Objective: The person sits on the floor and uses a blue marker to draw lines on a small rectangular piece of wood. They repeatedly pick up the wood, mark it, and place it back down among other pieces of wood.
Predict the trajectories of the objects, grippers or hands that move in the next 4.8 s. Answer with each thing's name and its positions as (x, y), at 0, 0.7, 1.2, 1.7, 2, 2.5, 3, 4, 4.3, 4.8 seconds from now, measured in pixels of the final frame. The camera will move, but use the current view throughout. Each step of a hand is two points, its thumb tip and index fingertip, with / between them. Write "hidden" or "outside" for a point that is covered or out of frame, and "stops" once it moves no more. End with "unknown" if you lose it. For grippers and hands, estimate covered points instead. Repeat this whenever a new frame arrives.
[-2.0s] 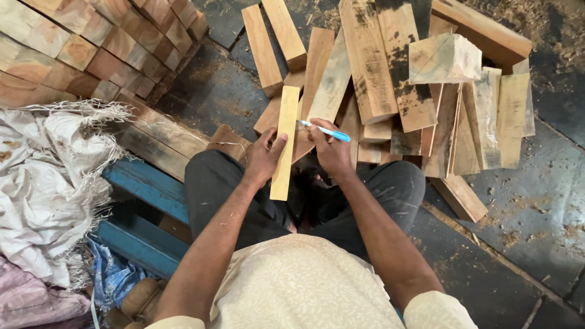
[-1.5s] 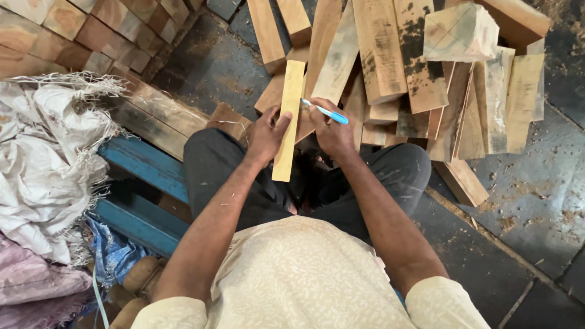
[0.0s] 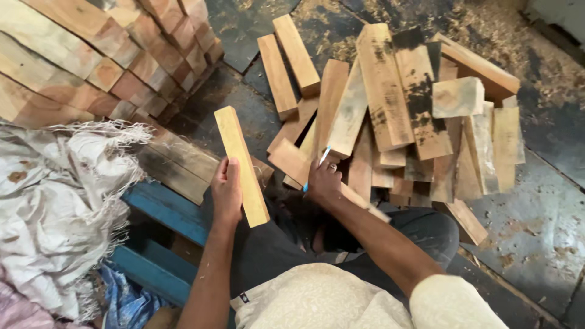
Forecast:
flat yellow wooden strip: (241, 166) (282, 172) (294, 175) (297, 168) (298, 168) (300, 164) (300, 165) (294, 168) (248, 179) (289, 171)
blue and white marker: (317, 168) (312, 183) (317, 183) (324, 176) (348, 159) (335, 160) (334, 161) (352, 195) (317, 157) (325, 177)
pale wooden block with pinkish end: (315, 175) (306, 169) (307, 174) (306, 166) (313, 169) stops
left hand: (233, 161)/(242, 157) (279, 166)/(282, 165) (293, 169)/(295, 167) (296, 160)/(295, 158) (299, 160)/(297, 157) (301, 159)/(297, 155) (302, 159)/(297, 156) (292, 160)/(293, 159) (242, 175)/(249, 172) (287, 164)/(290, 163)
right hand: (308, 188)/(319, 164) (289, 188)/(315, 170) (289, 189)/(312, 168) (316, 177)/(321, 167) (335, 153)/(329, 146) (320, 156)/(317, 150) (320, 158)/(316, 152) (332, 194)/(331, 188) (318, 184)/(306, 143) (303, 192)/(324, 159)

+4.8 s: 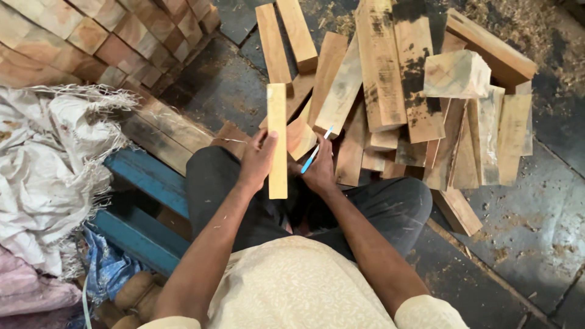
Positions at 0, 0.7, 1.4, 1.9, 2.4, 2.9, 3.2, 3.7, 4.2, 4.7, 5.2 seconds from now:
flat yellow wooden strip: (277, 141) (290, 140) (293, 140) (293, 139) (292, 142) (292, 138) (220, 138) (198, 152) (195, 145) (156, 169) (150, 160)
blue and white marker: (315, 152) (343, 130) (331, 131) (330, 132) (326, 179) (324, 193) (317, 156) (307, 116) (314, 79) (321, 42) (212, 121)
pale wooden block with pinkish end: (300, 140) (307, 140) (307, 140) (307, 140) (307, 140) (307, 140) (304, 143) (291, 123) (283, 121) (320, 65) (301, 19)
brownish wooden block: (172, 123) (172, 123) (172, 123) (172, 123) (172, 123) (172, 123) (172, 123) (172, 123) (172, 123) (172, 123) (154, 110)
left hand: (275, 133)/(280, 133) (291, 133)/(291, 130) (294, 133)/(292, 128) (295, 133)/(291, 127) (293, 133)/(292, 131) (286, 132)/(286, 129) (210, 135)/(217, 131) (187, 147)/(196, 142) (183, 141)/(193, 136) (146, 166)/(152, 165) (142, 156)/(140, 161)
right hand: (291, 165)/(316, 133) (330, 125)/(325, 118) (315, 126)/(315, 121) (314, 126)/(314, 121) (311, 178)/(310, 174) (309, 197)/(306, 193) (289, 169)/(319, 143) (288, 117)/(294, 119) (299, 96)/(274, 103) (308, 48)/(328, 59) (203, 130)/(214, 120)

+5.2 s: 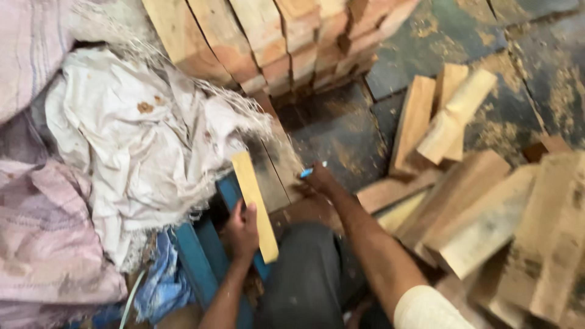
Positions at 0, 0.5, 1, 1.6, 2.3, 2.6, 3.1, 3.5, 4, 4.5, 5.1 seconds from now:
flat yellow wooden strip: (255, 207) (255, 214) (254, 216) (254, 217) (253, 209) (338, 253) (427, 299) (432, 295) (438, 292) stops
blue and white marker: (310, 171) (300, 171) (303, 170) (295, 175) (419, 256) (380, 286) (440, 305) (453, 328) (495, 327) (489, 311) (492, 312)
brownish wooden block: (282, 155) (275, 143) (277, 150) (281, 150) (398, 258) (419, 281) (426, 297) (436, 291) stops
left hand: (253, 204)/(242, 199) (252, 214)/(251, 205) (250, 213)/(250, 207) (250, 214)/(248, 207) (247, 201)/(252, 209) (333, 253)/(334, 246) (437, 301)/(430, 288) (443, 299)/(434, 281) (448, 291)/(436, 280) (452, 294)/(441, 281) (454, 294)/(439, 279)
right hand: (299, 176)/(311, 169) (286, 181)/(293, 178) (291, 185)/(295, 183) (283, 186)/(285, 184) (407, 252)/(378, 250) (428, 262)/(400, 261) (434, 283)/(412, 274) (437, 312)/(420, 304) (491, 312)/(477, 292) (476, 296)/(470, 287) (480, 301)/(478, 290)

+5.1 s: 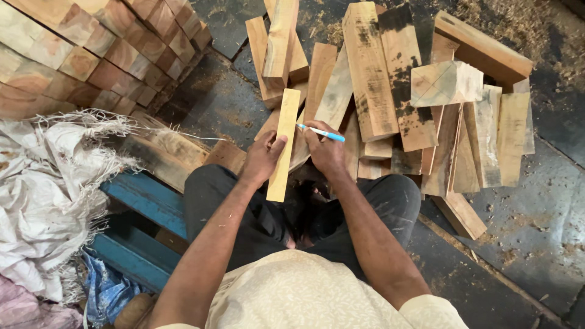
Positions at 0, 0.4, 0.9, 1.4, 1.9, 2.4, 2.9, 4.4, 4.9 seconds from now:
flat yellow wooden strip: (283, 145) (283, 141) (282, 139) (282, 141) (267, 137) (251, 153) (280, 155) (281, 152) (245, 144)
blue and white marker: (323, 133) (320, 128) (319, 127) (319, 132) (334, 153) (306, 158) (344, 146) (316, 140) (278, 218)
left hand: (284, 137)/(281, 138) (283, 134)/(280, 134) (283, 133)/(280, 133) (284, 134)/(280, 135) (266, 134)/(270, 130) (245, 148)/(254, 148) (277, 149)/(280, 148) (282, 145)/(277, 143) (240, 137)/(248, 136)
right hand: (306, 130)/(305, 125) (303, 126)/(304, 120) (304, 126)/(304, 121) (303, 130)/(303, 125) (315, 165)/(321, 138) (275, 169)/(309, 139) (331, 139)/(327, 131) (299, 139)/(301, 135) (282, 220)/(279, 215)

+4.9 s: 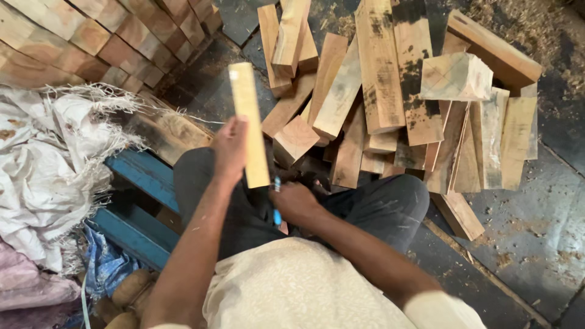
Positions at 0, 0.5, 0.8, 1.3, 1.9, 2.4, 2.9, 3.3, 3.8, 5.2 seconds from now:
flat yellow wooden strip: (250, 125) (201, 155) (210, 136) (253, 137) (274, 138) (277, 138) (277, 137) (279, 135) (277, 134) (264, 137)
blue and white marker: (277, 203) (289, 134) (309, 152) (301, 158) (310, 151) (324, 126) (318, 126) (318, 125) (306, 167) (314, 140)
brownish wooden block: (295, 142) (324, 157) (298, 144) (287, 145) (292, 141) (293, 139) (293, 139) (293, 139) (293, 139) (289, 136)
left hand: (245, 118)/(253, 118) (189, 147)/(203, 147) (199, 128)/(212, 135) (248, 132)/(256, 129) (273, 131)/(278, 130) (277, 131)/(279, 132) (278, 130)/(278, 129) (280, 129)/(278, 129) (277, 128)/(276, 127) (259, 132)/(266, 129)
right hand: (281, 206)/(278, 201) (292, 156)/(288, 142) (293, 163)/(314, 140) (279, 163)/(299, 142) (308, 150)/(315, 142) (311, 122)/(307, 118) (304, 123)/(303, 119) (304, 122)/(303, 117) (292, 165)/(292, 161) (292, 142)/(316, 125)

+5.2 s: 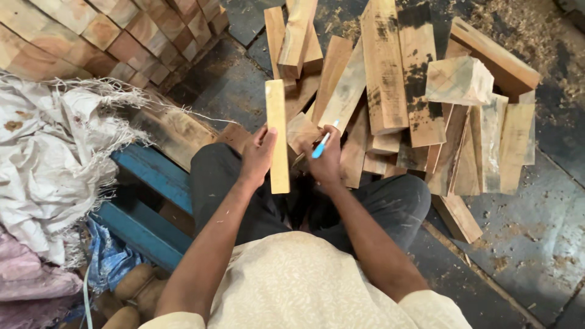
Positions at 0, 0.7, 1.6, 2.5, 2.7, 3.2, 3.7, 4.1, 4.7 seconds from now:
flat yellow wooden strip: (277, 136) (293, 135) (293, 137) (295, 138) (295, 139) (249, 131) (213, 141) (132, 153) (130, 149)
blue and white marker: (324, 141) (345, 124) (332, 125) (335, 151) (333, 110) (307, 122) (359, 18) (272, 105) (197, 138)
brownish wooden block: (303, 135) (313, 139) (313, 139) (313, 139) (313, 139) (299, 141) (335, 44) (312, 13) (312, 13)
left hand: (273, 131)/(279, 128) (293, 128)/(294, 130) (296, 130)/(293, 130) (296, 132)/(291, 130) (297, 131)/(295, 131) (243, 123)/(250, 127) (204, 136)/(215, 138) (123, 151)/(130, 149) (125, 148)/(126, 148)
right hand: (303, 142)/(327, 126) (335, 118)/(329, 112) (318, 122)/(316, 118) (319, 153)/(318, 156) (318, 113)/(323, 120) (288, 145)/(312, 111) (314, 36)/outside (265, 108)/(260, 98) (185, 159)/(200, 136)

